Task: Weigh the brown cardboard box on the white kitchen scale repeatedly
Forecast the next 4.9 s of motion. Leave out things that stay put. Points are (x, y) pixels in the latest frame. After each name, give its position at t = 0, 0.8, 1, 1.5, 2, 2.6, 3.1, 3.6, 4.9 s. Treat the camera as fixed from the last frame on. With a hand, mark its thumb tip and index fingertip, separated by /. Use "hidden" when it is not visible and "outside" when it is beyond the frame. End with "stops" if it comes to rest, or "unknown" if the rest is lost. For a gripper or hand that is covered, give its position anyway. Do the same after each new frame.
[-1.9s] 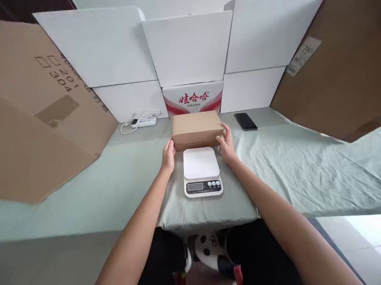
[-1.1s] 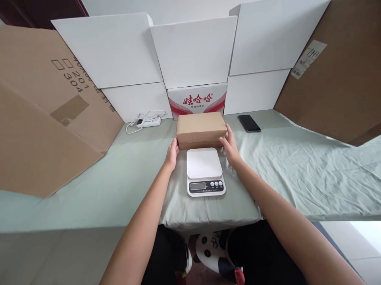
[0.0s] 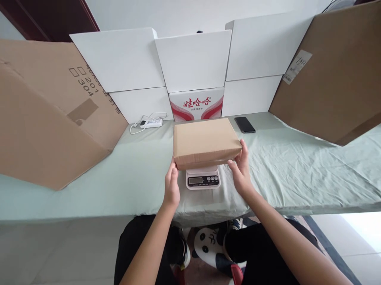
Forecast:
brown cardboard box: (206, 142) (206, 147) (206, 147) (206, 146) (206, 146) (206, 146) (206, 146) (205, 146) (201, 130)
left hand: (174, 163)/(179, 151) (173, 163)/(178, 151) (173, 163)/(177, 151) (172, 163)/(177, 152) (151, 161)/(159, 151) (155, 160)/(164, 152) (156, 160)/(166, 152) (170, 161)/(176, 150) (171, 132)/(176, 130)
right hand: (228, 160)/(240, 139) (226, 164)/(237, 144) (226, 164)/(237, 143) (227, 163)/(236, 144) (257, 149)/(260, 137) (246, 154)/(245, 152) (243, 154)/(242, 152) (237, 155)/(234, 139) (225, 128)/(227, 121)

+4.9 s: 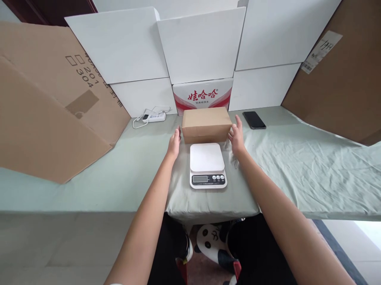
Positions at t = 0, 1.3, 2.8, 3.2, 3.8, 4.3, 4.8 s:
brown cardboard box: (207, 125) (211, 124) (211, 143) stops
left hand: (174, 127)/(179, 125) (179, 133)/(185, 127) (169, 160)/(176, 149) (146, 155)/(160, 145) (151, 154)/(165, 146) (155, 154)/(170, 148) (164, 155)/(179, 150)

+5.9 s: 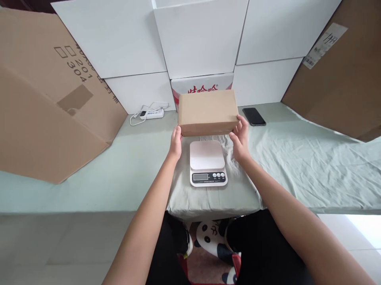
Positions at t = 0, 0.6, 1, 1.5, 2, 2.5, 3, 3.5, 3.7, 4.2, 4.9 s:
brown cardboard box: (208, 112) (205, 122) (206, 122) (205, 112) (217, 125) (207, 136) (208, 140) stops
left hand: (179, 124)/(186, 122) (178, 127)/(185, 125) (178, 127)/(187, 127) (175, 124)/(181, 121) (178, 141)/(183, 140) (170, 158)/(177, 154) (170, 156)/(178, 154) (170, 156)/(177, 151) (153, 157)/(160, 148) (132, 158)/(155, 147) (147, 156)/(166, 149)
right hand: (230, 134)/(236, 115) (222, 132)/(229, 116) (224, 132)/(232, 118) (226, 135)/(236, 113) (239, 152)/(257, 128) (235, 161)/(246, 138) (236, 162)/(244, 142) (236, 161)/(242, 142) (261, 157)/(271, 139) (265, 151)/(260, 144) (259, 150)/(253, 148)

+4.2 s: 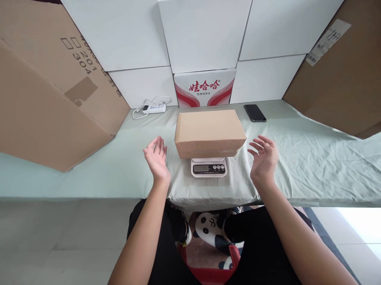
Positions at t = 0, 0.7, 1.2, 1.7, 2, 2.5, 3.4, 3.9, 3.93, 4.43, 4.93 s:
brown cardboard box: (210, 134) (210, 134) (210, 134) (210, 134) (210, 134) (211, 131) (208, 116) stops
left hand: (137, 147)/(158, 139) (150, 146)/(168, 141) (156, 146)/(173, 143) (156, 146)/(174, 143) (157, 146)/(174, 141) (171, 142)/(184, 134) (178, 120)/(188, 116) (151, 122)/(162, 118) (151, 123)/(162, 118) (173, 123)/(182, 120) (171, 121)/(180, 120)
right hand: (264, 144)/(259, 138) (258, 143)/(252, 142) (257, 141)/(249, 143) (255, 141)/(247, 143) (254, 141)/(246, 142) (237, 140)/(241, 125) (226, 119)/(228, 111) (257, 112)/(258, 107) (256, 112)/(256, 107) (230, 116)/(228, 112) (233, 115)/(230, 112)

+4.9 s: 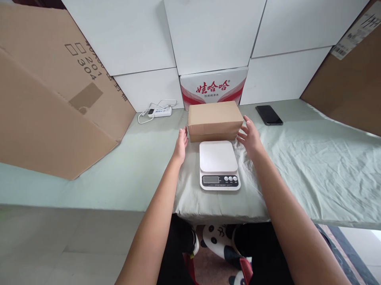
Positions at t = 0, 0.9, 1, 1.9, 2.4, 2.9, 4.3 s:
brown cardboard box: (215, 120) (217, 117) (218, 119) (223, 139) (226, 141) (224, 142) (223, 143)
left hand: (177, 127)/(186, 124) (182, 124)/(191, 122) (180, 125)/(190, 123) (172, 154)/(182, 150) (175, 154)/(185, 152) (173, 155)/(183, 154) (176, 153)/(185, 156)
right hand: (245, 120)/(242, 116) (241, 122)/(243, 109) (243, 122)/(248, 108) (255, 164)/(266, 141) (258, 166)/(266, 145) (257, 166)/(265, 146) (256, 163)/(261, 144)

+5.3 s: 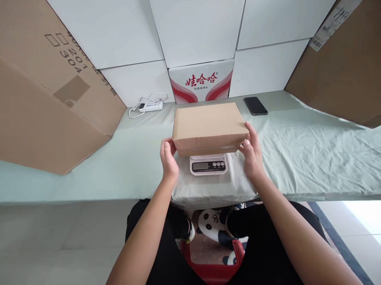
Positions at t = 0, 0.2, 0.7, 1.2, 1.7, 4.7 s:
left hand: (165, 140)/(175, 142) (161, 139)/(171, 141) (151, 138)/(164, 139) (153, 138)/(166, 140) (156, 137)/(170, 139) (161, 118)/(171, 118)
right hand: (244, 140)/(243, 123) (246, 139)/(248, 121) (252, 135)/(252, 121) (251, 135)/(248, 121) (250, 135)/(246, 122) (245, 106)/(246, 100)

